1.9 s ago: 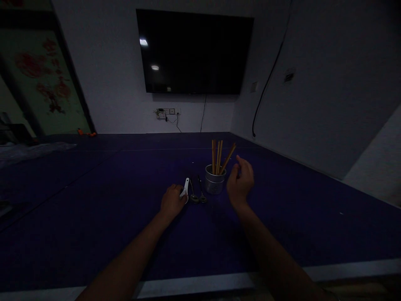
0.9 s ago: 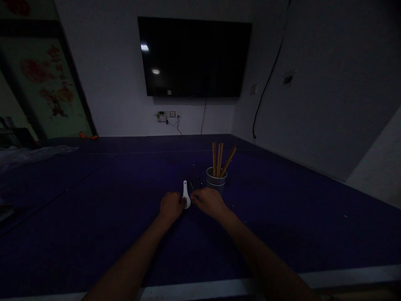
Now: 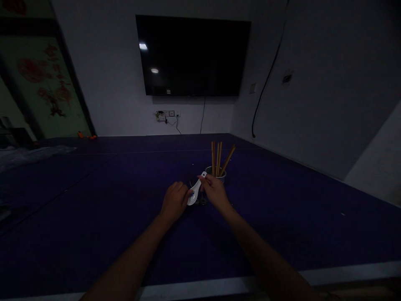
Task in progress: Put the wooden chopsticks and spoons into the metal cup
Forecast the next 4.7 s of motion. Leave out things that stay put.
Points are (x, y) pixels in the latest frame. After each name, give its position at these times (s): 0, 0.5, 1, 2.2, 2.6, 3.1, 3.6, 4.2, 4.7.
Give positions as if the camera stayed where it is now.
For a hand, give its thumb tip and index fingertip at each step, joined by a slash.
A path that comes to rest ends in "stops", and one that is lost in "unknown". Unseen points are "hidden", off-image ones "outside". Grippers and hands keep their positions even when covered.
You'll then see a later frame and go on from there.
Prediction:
white ceramic soup spoon: (196, 189) (226, 167) (217, 172) (218, 173) stops
left hand: (191, 191)/(188, 197) (187, 189)/(185, 197) (188, 190)/(185, 199) (189, 192)/(185, 201) (189, 193)/(186, 200) (196, 202)/(193, 200) (200, 208)/(196, 204) (198, 208)/(194, 203) (197, 209)/(193, 198)
right hand: (199, 175)/(198, 184) (236, 164)/(230, 165) (221, 167)/(219, 172) (216, 174)/(215, 177) (213, 171)/(216, 176) (230, 168)/(222, 173) (193, 196)/(197, 200) (197, 201)/(197, 200) (198, 201)/(198, 199)

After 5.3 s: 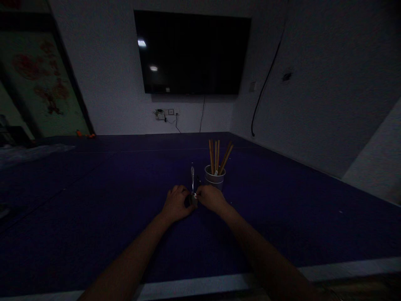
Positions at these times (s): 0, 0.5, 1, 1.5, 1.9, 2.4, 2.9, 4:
metal spoon: (194, 187) (190, 187) (191, 183) (198, 185) (200, 180) (199, 182) (201, 181) (202, 179)
left hand: (197, 207)/(192, 198) (191, 199)/(189, 200) (188, 191)/(188, 195) (188, 189)/(188, 193) (195, 196)/(190, 184) (192, 193)/(191, 184) (193, 193)/(191, 180) (190, 191)/(189, 184)
right hand: (197, 196)/(196, 196) (196, 194)/(195, 195) (194, 191)/(194, 193) (201, 174)/(202, 184) (205, 171)/(203, 176) (202, 175)/(202, 177) (204, 173)/(204, 176) (209, 170)/(208, 174)

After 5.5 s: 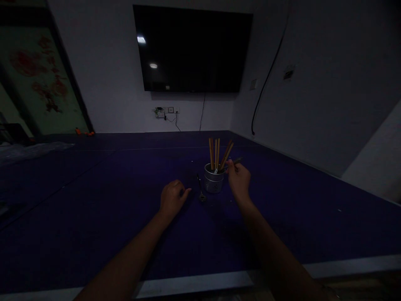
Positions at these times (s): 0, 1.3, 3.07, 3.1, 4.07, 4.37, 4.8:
metal spoon: (201, 190) (201, 190) (203, 188) (203, 188) (200, 188) (197, 186) (191, 180)
left hand: (189, 189)/(184, 195) (191, 190)/(186, 197) (189, 191)/(191, 192) (189, 191)/(191, 192) (189, 191)/(191, 193) (189, 191)/(191, 193) (188, 188)/(190, 188)
right hand: (230, 160)/(226, 171) (218, 166)/(222, 177) (200, 195)/(208, 195) (200, 195)/(208, 195) (199, 195)/(205, 196) (201, 194)/(206, 195) (199, 188)/(202, 193)

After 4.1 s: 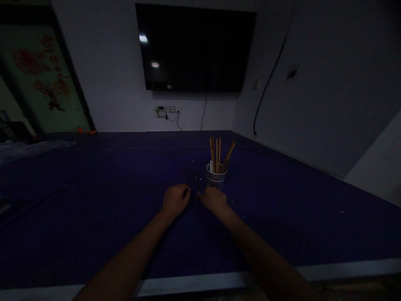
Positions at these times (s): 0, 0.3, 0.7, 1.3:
metal spoon: (199, 188) (197, 186) (191, 180) (179, 178)
left hand: (188, 191)/(190, 193) (188, 191)/(190, 193) (187, 188)/(189, 189) (185, 181)/(186, 185)
right hand: (199, 195)/(205, 196) (200, 194)/(205, 196) (198, 188)/(202, 194) (190, 188)/(194, 194)

